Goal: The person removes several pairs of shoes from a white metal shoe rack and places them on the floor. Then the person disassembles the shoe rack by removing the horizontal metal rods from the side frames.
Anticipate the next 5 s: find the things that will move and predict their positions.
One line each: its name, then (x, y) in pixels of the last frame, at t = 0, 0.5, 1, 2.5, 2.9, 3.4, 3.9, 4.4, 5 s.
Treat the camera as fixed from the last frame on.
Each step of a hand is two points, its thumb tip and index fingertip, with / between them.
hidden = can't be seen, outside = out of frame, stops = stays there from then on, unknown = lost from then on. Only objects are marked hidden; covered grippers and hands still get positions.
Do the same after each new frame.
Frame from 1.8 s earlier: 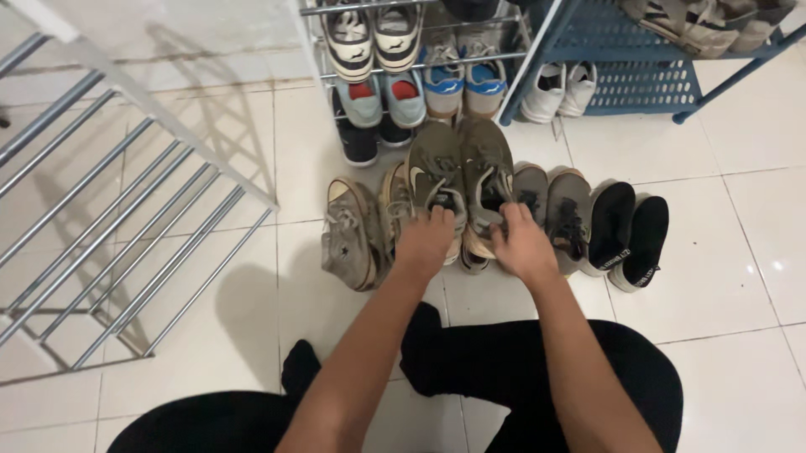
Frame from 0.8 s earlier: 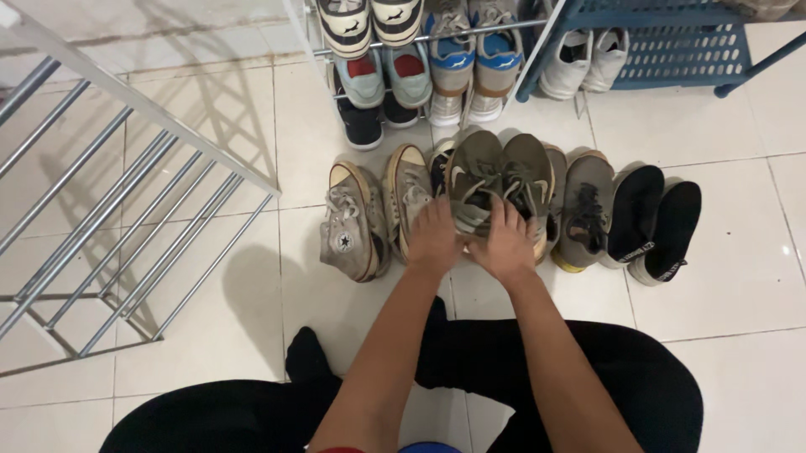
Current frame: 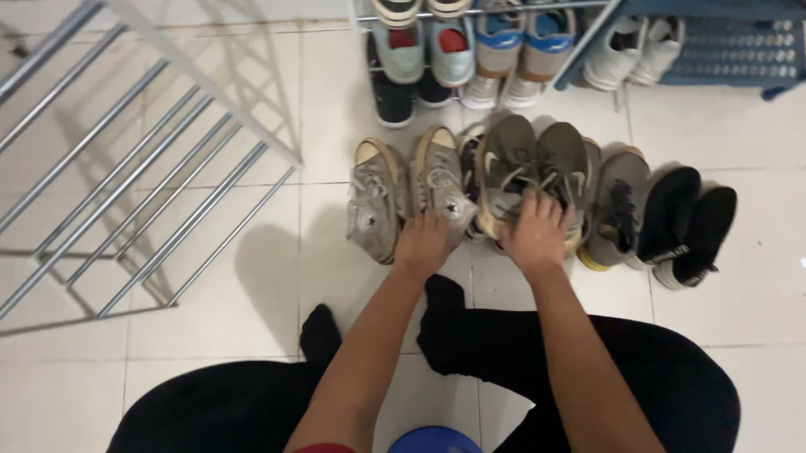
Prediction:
olive green sneaker: (506, 170) (504, 191) (504, 191) hidden hidden hidden hidden hidden hidden
olive green sneaker: (562, 180) (525, 228) (525, 228) hidden hidden hidden hidden hidden hidden
white shoe rack with metal rods: (132, 170) (132, 170) (132, 170) (106, 171) (111, 167) (103, 165) (126, 169) (121, 170) (136, 164)
silver metal rod: (44, 53) (44, 53) (44, 53) outside outside outside outside outside outside
left hand: (451, 247)/(439, 228) (294, 272)/(277, 250) outside outside outside outside outside outside outside
right hand: (507, 227)/(532, 190) (401, 216)/(414, 175) (107, 281)/(70, 245) outside outside outside outside outside outside

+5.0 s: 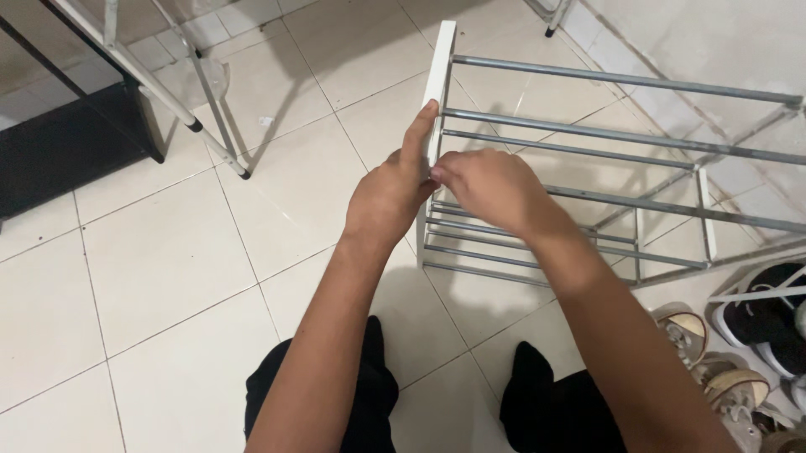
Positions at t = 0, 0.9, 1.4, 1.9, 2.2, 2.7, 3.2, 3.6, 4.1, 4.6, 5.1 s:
white shoe rack with metal rods: (592, 166) (587, 164) (580, 173) (581, 176) (580, 175) (580, 185) (582, 182) (574, 185) (572, 181) (578, 185) (579, 181)
silver metal rod: (626, 201) (617, 202) (611, 211) (612, 216) (610, 214) (608, 226) (608, 225) (601, 227) (599, 221) stops
left hand: (437, 187)/(427, 104) (425, 177)/(416, 98) (429, 183)/(424, 103) (420, 180)/(421, 101) (431, 184)/(422, 106) (420, 179)/(415, 102) (425, 175)/(421, 101) (411, 181)/(425, 105) (430, 178)/(423, 101) (421, 174)/(426, 105) (419, 174)/(423, 97)
right hand: (440, 177)/(446, 178) (442, 172)/(456, 175) (446, 174)/(463, 190) (437, 185)/(447, 173) (438, 169)/(450, 192) (435, 180)/(440, 179) (443, 171)/(445, 184) stops

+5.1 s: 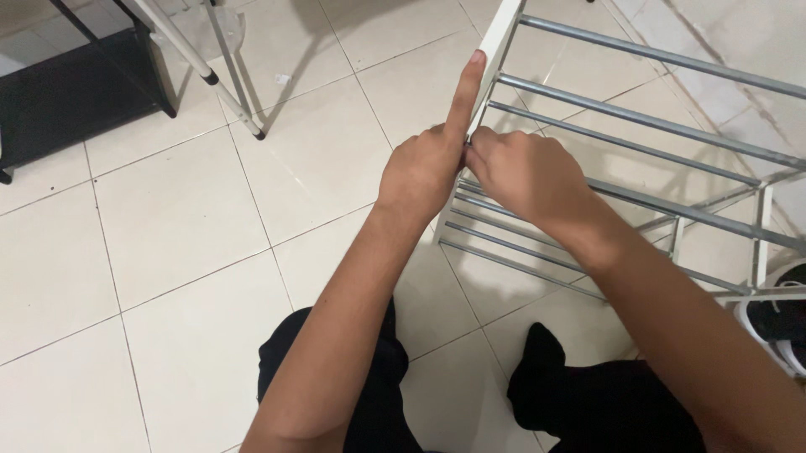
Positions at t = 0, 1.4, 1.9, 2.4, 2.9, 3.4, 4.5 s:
white shoe rack with metal rods: (632, 161) (603, 174) (504, 136) (513, 132) (497, 128) (489, 127) (492, 122)
silver metal rod: (657, 204) (572, 185) (488, 157) (509, 155) (464, 151) (453, 152) (463, 148)
left hand: (455, 145)/(470, 58) (429, 135)/(405, 141) (341, 126)/(304, 127) (632, 233)/(641, 192) (646, 192)/(641, 186) (673, 178)/(641, 186) (676, 181)/(674, 176)
right hand: (465, 154)/(485, 159) (693, 224)/(759, 206) (647, 201)/(646, 172) (760, 190)/outside (691, 192)/(753, 153) (683, 188)/(740, 155) (704, 183)/(746, 157)

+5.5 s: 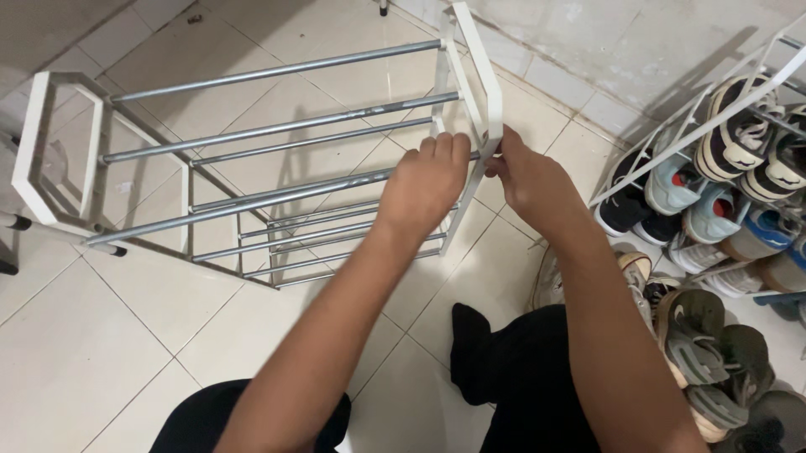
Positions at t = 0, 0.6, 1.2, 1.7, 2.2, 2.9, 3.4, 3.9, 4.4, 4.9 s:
silver metal rod: (285, 196) (273, 213) (285, 205) (282, 202) (279, 200) (272, 192) stops
left hand: (452, 166)/(451, 155) (464, 165)/(446, 169) (450, 168)/(454, 154) (467, 155)/(452, 163) (452, 164)/(451, 144) (453, 152)/(452, 145) (450, 148)/(444, 147) (459, 159)/(451, 129) (447, 148)/(446, 144) (449, 147)/(447, 136)
right hand: (490, 165)/(496, 125) (492, 166)/(497, 126) (482, 162)/(500, 131) (485, 153)/(496, 127) (470, 168)/(492, 127) (473, 163)/(495, 120) (472, 164)/(495, 123) (473, 159)/(499, 120) stops

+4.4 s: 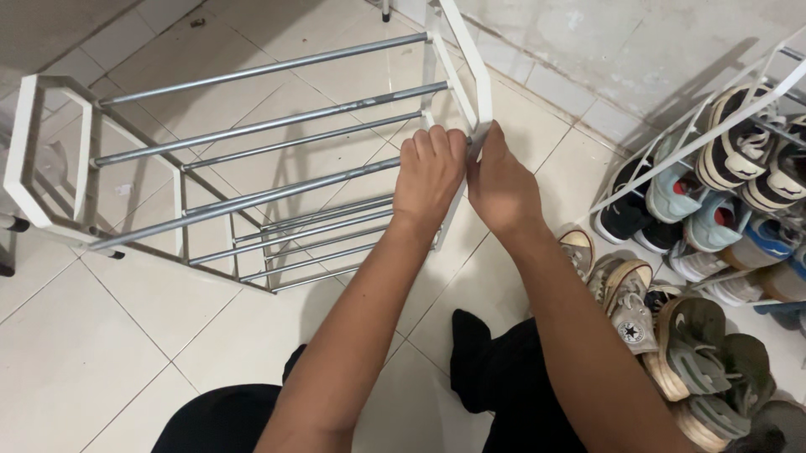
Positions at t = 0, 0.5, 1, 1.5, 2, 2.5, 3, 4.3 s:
silver metal rod: (280, 194) (279, 191) (288, 193) (270, 196) (264, 188) (263, 209) (267, 197) (265, 201)
left hand: (446, 150)/(445, 145) (448, 149)/(445, 137) (436, 164)/(448, 124) (429, 160)/(436, 145) (444, 158)/(443, 131) (443, 156)/(440, 150) (439, 168)/(448, 130) (445, 158)/(445, 127)
right hand: (470, 163)/(497, 122) (469, 159)/(497, 120) (470, 157)/(505, 107) (464, 158)/(495, 113) (460, 157)/(490, 114) (463, 161)/(488, 115) (461, 163)/(489, 119) (466, 155)/(495, 112)

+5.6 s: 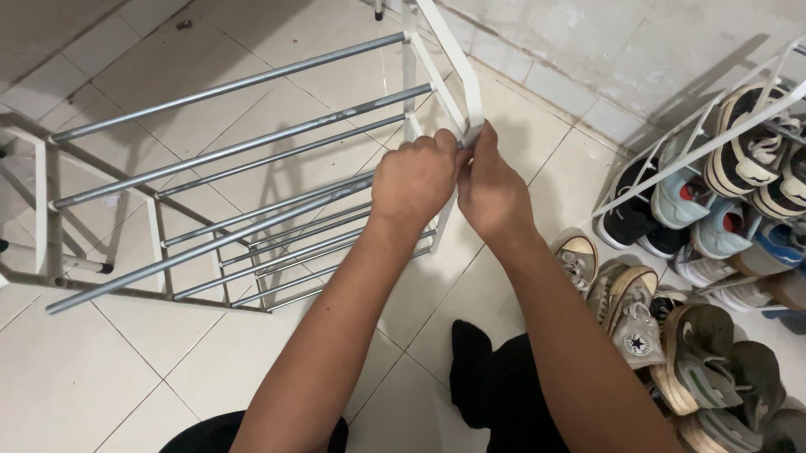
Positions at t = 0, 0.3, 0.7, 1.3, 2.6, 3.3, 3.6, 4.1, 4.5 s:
white shoe rack with metal rods: (267, 174) (268, 173) (268, 174) (272, 177) (262, 149) (262, 166) (253, 168) stops
silver metal rod: (257, 228) (257, 231) (245, 227) (260, 233) (303, 272) (288, 283) (268, 292) (448, 220) (483, 197)
left hand: (463, 152)/(436, 156) (467, 152)/(436, 161) (464, 153)/(434, 162) (457, 150)/(440, 151) (409, 183)/(420, 153) (405, 183)/(385, 170) (430, 208)/(411, 186) (355, 258)/(334, 257) (387, 253)/(368, 248)
right hand: (463, 163)/(487, 121) (463, 158)/(485, 121) (461, 156)/(485, 125) (456, 160)/(477, 126) (438, 171)/(456, 113) (434, 170)/(462, 138) (432, 207)/(427, 181) (595, 175)/(589, 168) (518, 195)/(519, 171)

